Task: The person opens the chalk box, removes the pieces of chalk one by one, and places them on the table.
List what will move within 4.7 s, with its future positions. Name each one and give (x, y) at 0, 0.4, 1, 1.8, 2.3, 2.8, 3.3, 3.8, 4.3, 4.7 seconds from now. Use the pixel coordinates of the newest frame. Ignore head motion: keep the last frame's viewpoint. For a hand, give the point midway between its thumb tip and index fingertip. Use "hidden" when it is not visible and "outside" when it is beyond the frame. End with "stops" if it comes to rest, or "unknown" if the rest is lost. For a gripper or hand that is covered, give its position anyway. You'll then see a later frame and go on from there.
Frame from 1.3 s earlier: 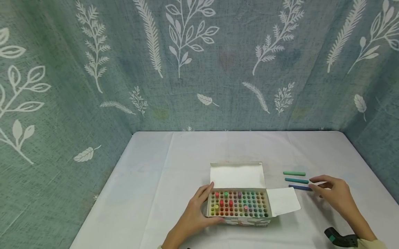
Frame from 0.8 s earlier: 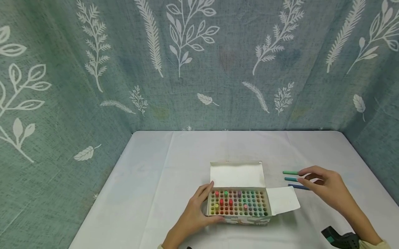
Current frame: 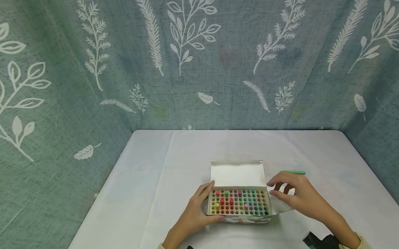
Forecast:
pink chalk stick: (247, 207) (247, 207) (247, 207) (246, 206) (248, 203) (253, 195) (270, 185) (279, 182) (291, 179) (296, 180)
right hand: (261, 189) (247, 199) (234, 209) (234, 209) (236, 205) (249, 192) (270, 184) (283, 180) (296, 176) (301, 177)

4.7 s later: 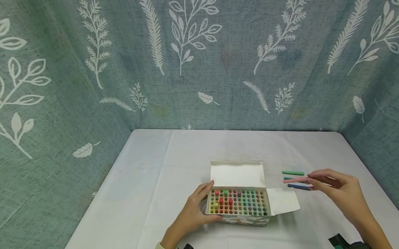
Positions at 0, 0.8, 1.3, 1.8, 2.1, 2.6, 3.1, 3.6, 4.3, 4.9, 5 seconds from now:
pink chalk stick: (295, 181) (299, 187) (302, 191) (304, 193) stops
right hand: (301, 177) (302, 184) (302, 188) (303, 191) (303, 191) (303, 194) (301, 184) (289, 178) (263, 185) (241, 192) (237, 193)

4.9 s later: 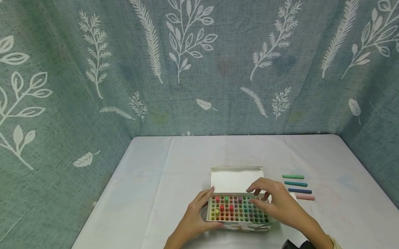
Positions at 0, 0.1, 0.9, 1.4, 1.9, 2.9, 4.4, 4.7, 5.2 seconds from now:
purple chalk stick: (240, 200) (240, 200) (240, 199) (240, 198) (240, 196) (256, 188) (286, 186) (292, 188) (299, 195)
right hand: (240, 197) (237, 198) (227, 202) (228, 200) (230, 195) (253, 185) (288, 182) (295, 184) (302, 189)

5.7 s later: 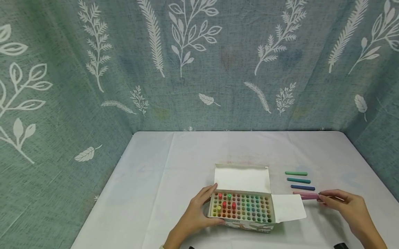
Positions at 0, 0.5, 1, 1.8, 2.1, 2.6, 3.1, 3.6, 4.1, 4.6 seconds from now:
right hand: (311, 193) (313, 199) (310, 201) (311, 200) (311, 193) (304, 182) (287, 183) (265, 188) (241, 200) (224, 206)

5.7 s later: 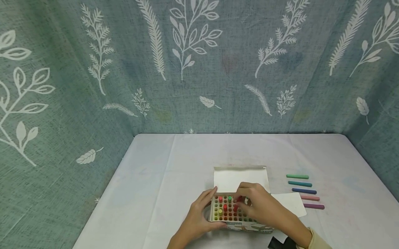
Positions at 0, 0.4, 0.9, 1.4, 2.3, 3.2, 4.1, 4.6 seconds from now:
red chalk stick: (237, 205) (247, 197) (266, 184) (289, 176) (315, 171) (326, 177) stops
right hand: (226, 203) (240, 195) (267, 181) (290, 172) (319, 166) (327, 174) (330, 176) (316, 164)

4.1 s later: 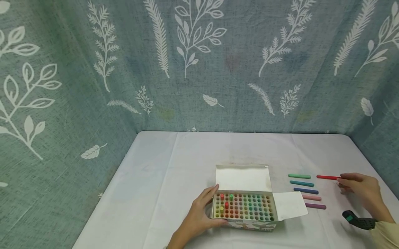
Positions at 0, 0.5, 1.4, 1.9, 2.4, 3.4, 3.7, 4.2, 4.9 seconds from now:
green chalk stick: (231, 197) (231, 197) (231, 197) (231, 197) (231, 197) (231, 197) (231, 198) (235, 195) (256, 183)
right hand: (333, 176) (318, 164) (284, 174) (265, 187) (238, 197) (220, 198) (221, 197) (226, 192) (256, 179)

